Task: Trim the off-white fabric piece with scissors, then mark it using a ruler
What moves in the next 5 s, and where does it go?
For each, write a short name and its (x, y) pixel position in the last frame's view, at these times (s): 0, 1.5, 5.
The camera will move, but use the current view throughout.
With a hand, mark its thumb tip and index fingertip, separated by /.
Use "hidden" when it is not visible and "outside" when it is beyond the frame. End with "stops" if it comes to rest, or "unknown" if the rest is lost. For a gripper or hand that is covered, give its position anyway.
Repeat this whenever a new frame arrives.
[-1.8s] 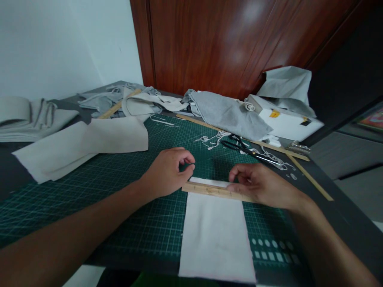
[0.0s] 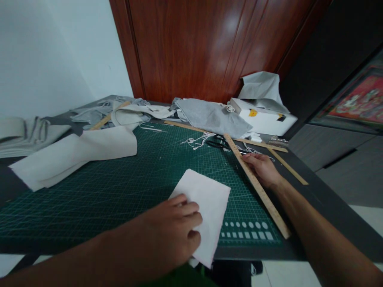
wide wooden ruler: hidden (254, 183) (219, 193)
left hand: (192, 233)/(183, 242) (219, 247)/(214, 244) (213, 214)/(219, 206)

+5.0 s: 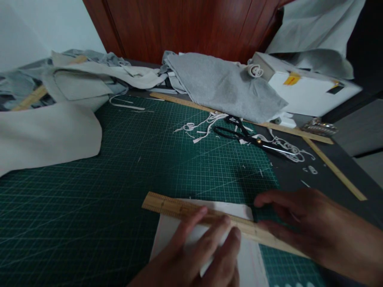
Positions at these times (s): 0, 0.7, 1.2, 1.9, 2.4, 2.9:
left hand: (226, 270)/(235, 254) (219, 264)/(226, 248) stops

